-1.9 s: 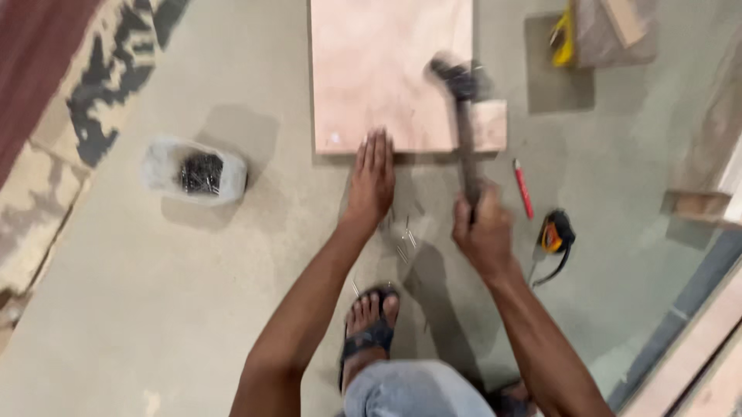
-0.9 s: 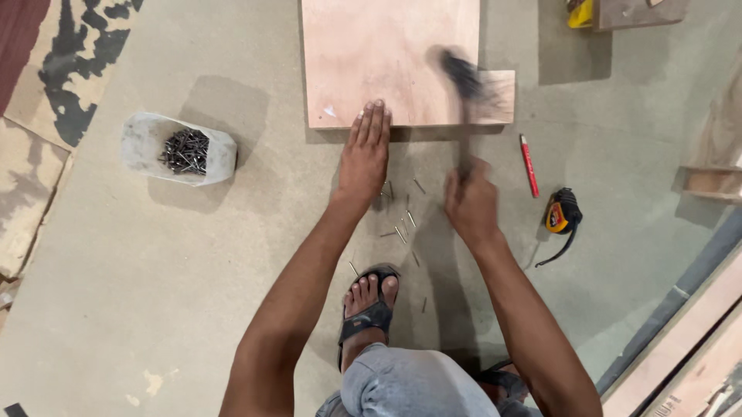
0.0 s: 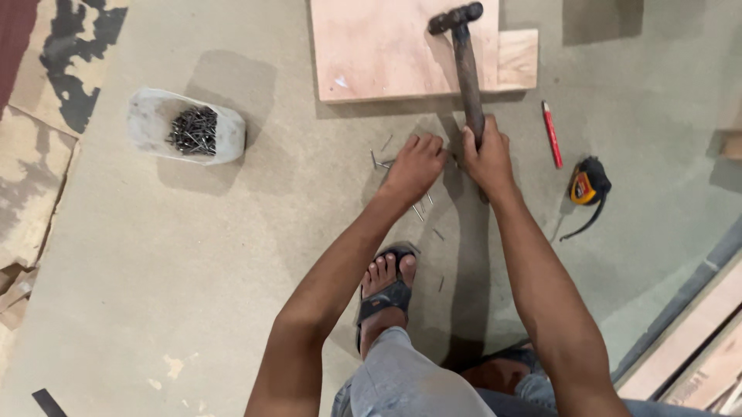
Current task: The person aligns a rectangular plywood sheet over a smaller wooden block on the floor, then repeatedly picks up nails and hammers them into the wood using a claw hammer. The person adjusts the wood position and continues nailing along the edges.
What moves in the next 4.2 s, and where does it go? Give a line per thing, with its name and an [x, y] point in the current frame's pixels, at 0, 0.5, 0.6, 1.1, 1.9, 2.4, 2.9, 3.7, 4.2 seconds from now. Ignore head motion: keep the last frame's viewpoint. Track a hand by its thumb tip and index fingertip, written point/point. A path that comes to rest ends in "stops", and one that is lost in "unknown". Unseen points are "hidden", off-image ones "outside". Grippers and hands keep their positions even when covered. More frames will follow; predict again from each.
hammer with wooden handle: [470, 90] [472, 90] [474, 91] [465, 86] [448, 60] [479, 48] [448, 67] [661, 10] [542, 87]
left hand: [437, 163]/[441, 155] [370, 40]/[369, 32] [373, 39]/[372, 30] [380, 43]/[378, 34] [378, 48]/[377, 34] [401, 121]/[397, 79] [393, 134]/[393, 82] [387, 130]/[389, 106] [391, 134]/[393, 109]
right hand: [468, 128]/[475, 125] [469, 130]/[474, 129] [470, 129]/[475, 128] [466, 125]/[473, 123] [455, 120]/[473, 109] [466, 110]/[477, 84] [453, 118]/[470, 116] [510, 114]/[519, 105] [456, 129]/[465, 125]

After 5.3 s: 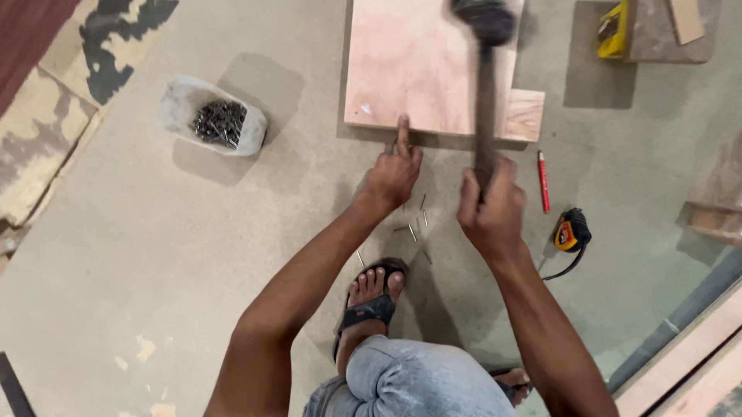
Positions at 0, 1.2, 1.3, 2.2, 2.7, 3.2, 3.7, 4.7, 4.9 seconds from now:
hammer with wooden handle: [486, 104] [447, 111] [456, 114] [568, 122] outside stops
plywood panel with attached wooden blocks: [431, 64] [431, 64] [431, 64] [433, 74] [467, 63] [507, 19] [504, 22] outside [511, 1]
left hand: [400, 167]/[404, 142] [392, 176]/[400, 149] [391, 178]/[398, 151] [352, 143]/[372, 100] [485, 157]/[492, 113] [463, 136]/[447, 85] [390, 114]/[405, 84] [363, 59]/[368, 87] [384, 53]/[372, 82]
right hand: [463, 173]/[476, 164] [436, 163]/[449, 157] [448, 163]/[460, 158] [558, 146]/[586, 132] [534, 142]/[554, 133] [545, 134]/[559, 124] [555, 122]/[572, 112] [472, 84]/[515, 68] [486, 107]/[527, 95]

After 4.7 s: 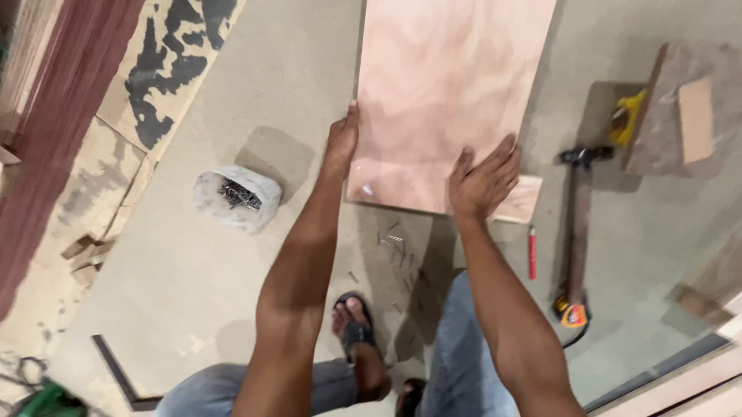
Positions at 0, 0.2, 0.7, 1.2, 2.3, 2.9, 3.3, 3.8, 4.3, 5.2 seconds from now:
plywood panel with attached wooden blocks: [446, 98] [444, 124] [521, 223] [592, 333] [603, 253] [598, 265] [593, 274] [617, 283] [629, 258] [607, 226]
left hand: [353, 107]/[363, 127] [362, 117]/[353, 141] [496, 365]/[494, 317] [557, 360]/[565, 338] [555, 320]/[554, 300] [551, 320]/[556, 300] [541, 383]/[547, 331] [531, 336]/[546, 303] [540, 376]/[535, 303] [536, 270]/[542, 252]
right hand: [459, 149]/[506, 137] [470, 175]/[518, 166] [504, 260]/[504, 230] outside/[580, 397] [551, 384]/[564, 339] [550, 376]/[573, 331] [598, 326]/[599, 295] [612, 407]/[631, 342] [593, 397]/[608, 333] [638, 339]/[613, 306]

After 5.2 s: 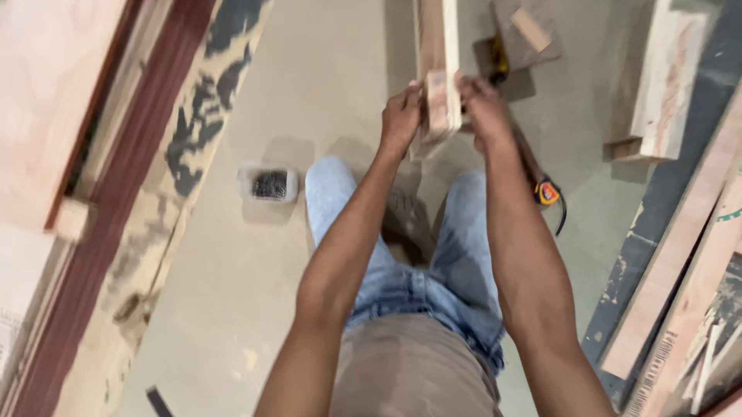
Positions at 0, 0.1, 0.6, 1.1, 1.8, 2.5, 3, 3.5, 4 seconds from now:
plywood panel with attached wooden blocks: [437, 52] [447, 47] [434, 13] [366, 64] [211, 212] [20, 98] [12, 100] [1, 83] outside
left hand: [417, 92]/[425, 96] [419, 111]/[421, 91] [433, 160]/[405, 143] [340, 242]/[295, 233] [182, 295]/[165, 298] outside [124, 235]/[70, 267] [115, 239]/[73, 269] [108, 232]/[69, 263]
right hand: [464, 78]/[457, 84] [472, 76]/[459, 75] [444, 116]/[436, 107] [422, 78]/[398, 93] [359, 160]/[342, 157] [167, 63]/[178, 76] [154, 67]/[159, 73] [124, 75]/[138, 80] [148, 72]/[156, 78]

